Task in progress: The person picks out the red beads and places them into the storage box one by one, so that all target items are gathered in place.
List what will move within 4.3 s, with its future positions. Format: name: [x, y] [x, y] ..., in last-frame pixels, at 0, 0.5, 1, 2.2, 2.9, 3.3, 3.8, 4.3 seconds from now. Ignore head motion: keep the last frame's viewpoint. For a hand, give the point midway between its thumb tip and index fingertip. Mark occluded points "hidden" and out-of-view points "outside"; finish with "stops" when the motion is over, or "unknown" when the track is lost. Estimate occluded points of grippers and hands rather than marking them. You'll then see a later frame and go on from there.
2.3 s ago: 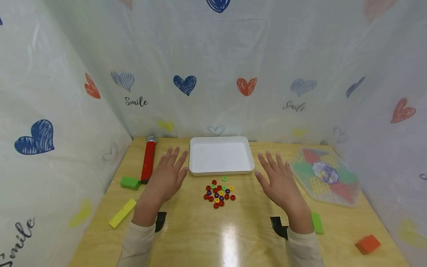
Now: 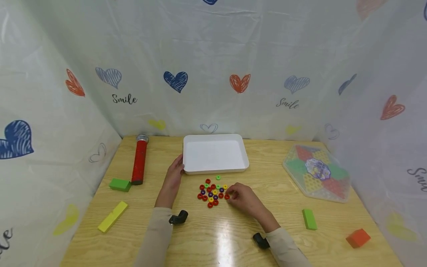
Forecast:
red bead: [227, 197] [222, 179] [211, 151] [189, 145] stops
right hand: [225, 200] [220, 181] [210, 154] [188, 149] [189, 148] [189, 149] [189, 149] [195, 145]

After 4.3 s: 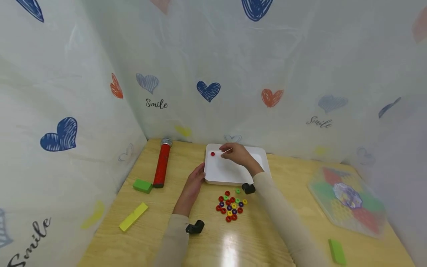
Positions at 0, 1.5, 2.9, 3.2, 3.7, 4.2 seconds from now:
red bead: [228, 193] [227, 195] [232, 159] [228, 153] [222, 150] [220, 155]
right hand: [219, 154] [223, 197] [230, 161] [226, 156] [220, 153] [218, 157]

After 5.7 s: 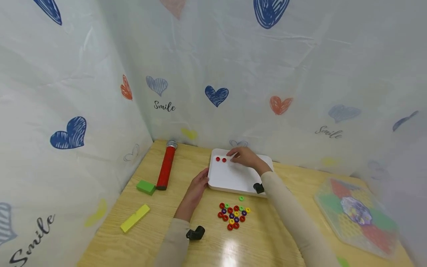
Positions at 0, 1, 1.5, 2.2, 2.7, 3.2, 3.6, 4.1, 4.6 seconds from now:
red bead: [222, 205] [222, 205] [222, 205] [222, 206] [223, 208] [225, 205] [229, 191] [229, 172] [226, 157]
right hand: [228, 159] [221, 190] [217, 206] [218, 210] [219, 212] [221, 208] [226, 194] [226, 173] [222, 160]

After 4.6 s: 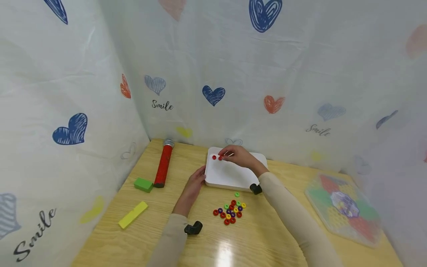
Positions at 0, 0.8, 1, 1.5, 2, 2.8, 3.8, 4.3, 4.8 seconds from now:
right hand: [219, 158] [216, 154] [215, 156] [215, 159] [217, 157] [227, 171] [229, 202] [230, 207] [234, 208]

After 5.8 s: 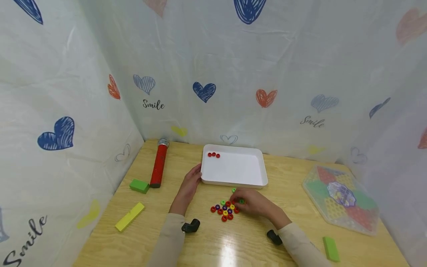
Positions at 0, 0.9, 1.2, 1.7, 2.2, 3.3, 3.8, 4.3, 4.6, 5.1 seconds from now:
red bead: [233, 202] [235, 177] [232, 163] [219, 153] [215, 147] [210, 154] [213, 155] stops
right hand: [230, 206] [232, 180] [229, 167] [216, 157] [212, 148] [208, 156] [210, 156] [211, 159] [215, 165] [218, 183]

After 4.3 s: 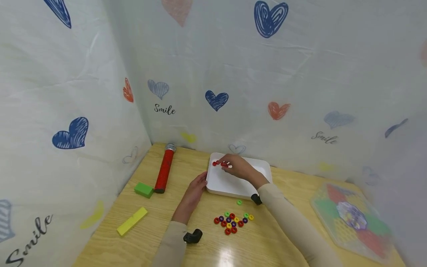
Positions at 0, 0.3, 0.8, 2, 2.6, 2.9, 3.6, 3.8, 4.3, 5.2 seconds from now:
red bead: [232, 216] [232, 216] [232, 216] [232, 217] [232, 217] [232, 217] [237, 193] [240, 183] [239, 170] [233, 160]
right hand: [218, 167] [222, 174] [224, 192] [230, 221] [229, 221] [229, 220] [236, 196] [237, 186] [237, 173] [231, 162]

